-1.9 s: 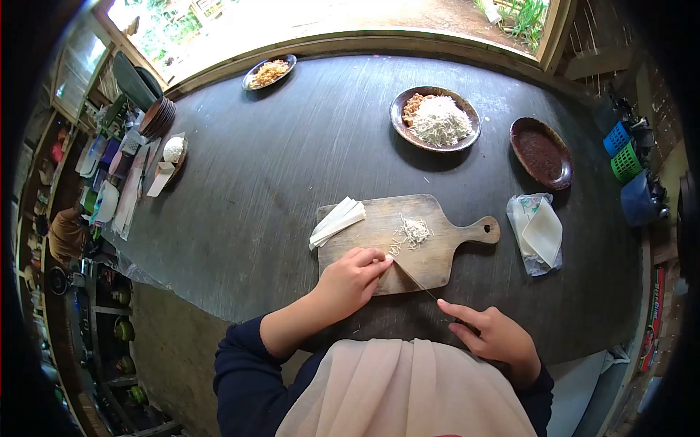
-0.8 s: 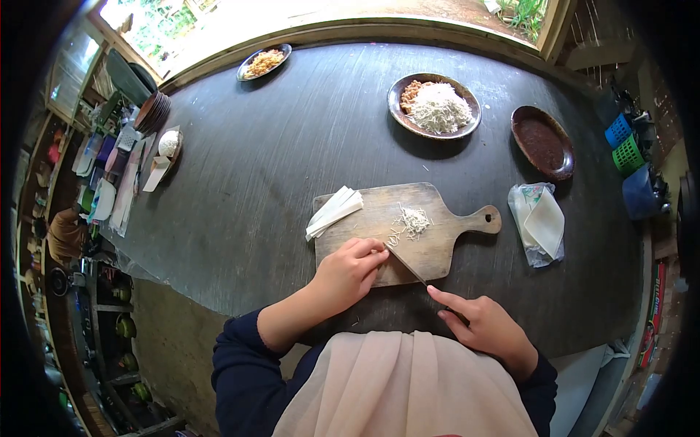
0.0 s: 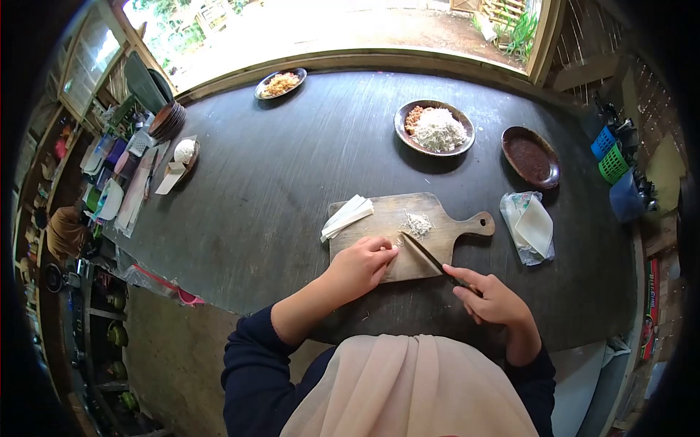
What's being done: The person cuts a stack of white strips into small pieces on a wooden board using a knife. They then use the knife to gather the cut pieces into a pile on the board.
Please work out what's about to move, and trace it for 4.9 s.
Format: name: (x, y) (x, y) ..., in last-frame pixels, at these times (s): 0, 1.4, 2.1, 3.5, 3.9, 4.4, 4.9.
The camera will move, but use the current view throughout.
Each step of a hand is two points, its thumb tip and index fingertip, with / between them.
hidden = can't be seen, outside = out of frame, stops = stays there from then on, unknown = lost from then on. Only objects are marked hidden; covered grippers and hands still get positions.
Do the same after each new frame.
kitchen knife: (440, 268) (439, 275) (419, 283) (404, 274) (408, 275) (412, 284) (410, 288)
small stack of white strips: (394, 248) hidden (394, 253) (395, 265) stops
left hand: (386, 264)/(397, 253) (385, 257)/(392, 251) (379, 270)/(397, 259) (378, 282)/(395, 272) stops
right hand: (457, 295)/(445, 269) (443, 299)/(439, 272) (425, 312)/(422, 284) (407, 295)/(404, 271) (415, 299)/(409, 267) (420, 315)/(413, 275) (416, 320)/(411, 287)

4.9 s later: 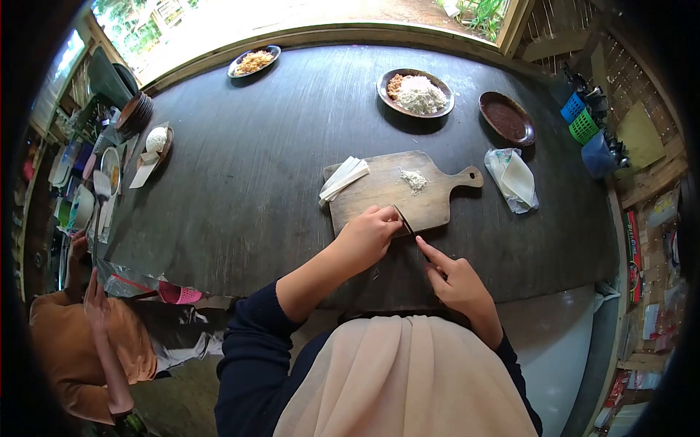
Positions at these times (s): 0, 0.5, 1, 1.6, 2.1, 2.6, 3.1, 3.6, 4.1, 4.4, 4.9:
kitchen knife: (418, 239) (412, 236) (420, 241) (420, 237) (419, 238) (420, 240) (419, 240) (419, 240) (427, 251) (425, 247) (427, 245)
left hand: (386, 239)/(399, 228) (386, 238)/(398, 229) (386, 237)/(400, 226) (388, 231)/(403, 214) (390, 232)/(410, 212) (388, 233)/(409, 213) (388, 233)/(408, 213) (386, 235)/(408, 215) (389, 232)/(408, 207) (387, 233)/(401, 217) (386, 233)/(395, 224)
right hand: (428, 270)/(419, 238) (425, 262)/(413, 233) (430, 268)/(420, 238) (430, 260)/(420, 233) (428, 261)/(418, 235) (429, 262)/(419, 235) (430, 261)/(418, 236) (432, 262)/(418, 237) (441, 278)/(429, 252) (435, 269)/(424, 243) (437, 271)/(425, 244)

